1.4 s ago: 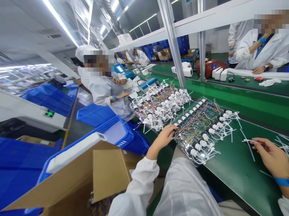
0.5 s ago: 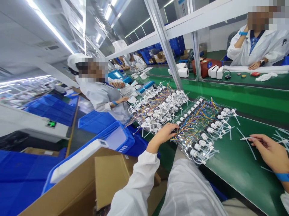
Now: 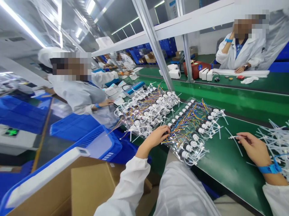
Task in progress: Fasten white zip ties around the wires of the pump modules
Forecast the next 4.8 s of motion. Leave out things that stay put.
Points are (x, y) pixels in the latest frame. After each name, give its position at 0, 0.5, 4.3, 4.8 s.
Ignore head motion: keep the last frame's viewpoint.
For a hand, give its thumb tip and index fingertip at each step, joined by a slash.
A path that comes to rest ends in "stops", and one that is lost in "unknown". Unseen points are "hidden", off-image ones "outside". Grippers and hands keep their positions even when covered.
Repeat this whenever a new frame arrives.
left hand: (169, 134)/(170, 135) (167, 128)/(168, 129) unknown
right hand: (239, 137)/(237, 135) (238, 136)/(234, 135) (230, 137)/(230, 130) (230, 140)/(227, 134)

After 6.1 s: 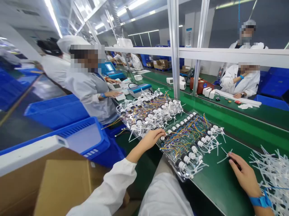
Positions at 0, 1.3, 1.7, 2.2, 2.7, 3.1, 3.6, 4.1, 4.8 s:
black and white pump module with wires: (163, 137) (163, 137) (163, 137) (163, 137) (163, 137) (163, 137) (163, 137) (174, 134) (169, 130)
left hand: (164, 133)/(165, 136) (166, 123)/(167, 129) (171, 137)/(172, 135) (173, 138)/(172, 137) (171, 131)/(171, 136) (168, 135)/(171, 137) (170, 141)/(174, 141) (169, 132)/(169, 133) (169, 120)/(167, 124)

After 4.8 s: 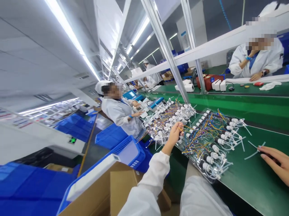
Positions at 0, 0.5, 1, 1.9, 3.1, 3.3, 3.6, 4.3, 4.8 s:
black and white pump module with wires: (181, 133) (174, 128) (166, 118) (172, 118) (177, 139) (176, 140) (171, 135) (190, 121) (276, 165)
small blue valve component: hidden hidden hidden hidden (185, 143) (182, 143) (186, 141) (206, 130) (238, 153)
left hand: (182, 124)/(182, 127) (175, 115)/(176, 119) (168, 102)/(168, 107) (180, 103)/(177, 107) (176, 121)/(184, 131) (174, 119)/(183, 129) (169, 113)/(178, 123) (195, 72)/(206, 100) (284, 116)/outside

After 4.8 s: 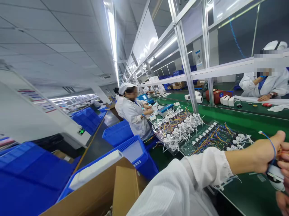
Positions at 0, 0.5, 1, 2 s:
black and white pump module with wires: (275, 176) (274, 181) (276, 188) (266, 189)
small blue valve component: (241, 163) (259, 183) (259, 178) hidden
left hand: (283, 133)/outside (276, 160)/(278, 170) (252, 159)/(255, 157) (265, 193)/(265, 184)

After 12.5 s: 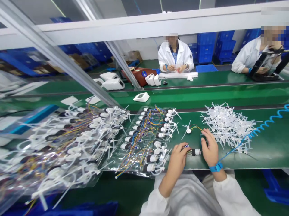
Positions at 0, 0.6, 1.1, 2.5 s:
black and white pump module with wires: (196, 152) (196, 152) (197, 151) (187, 149)
white cross-shaped zip tie piece: (188, 127) (185, 125) (192, 128) (201, 141)
small blue valve component: (186, 146) (205, 151) (205, 151) hidden
left hand: (183, 153)/(192, 149) (188, 153)/(189, 140) (196, 160)/(202, 155) (186, 152)/(189, 144)
right hand: (203, 138)/(200, 131) (182, 123)/(184, 125) (193, 127)/(191, 125) (200, 141)/(199, 139)

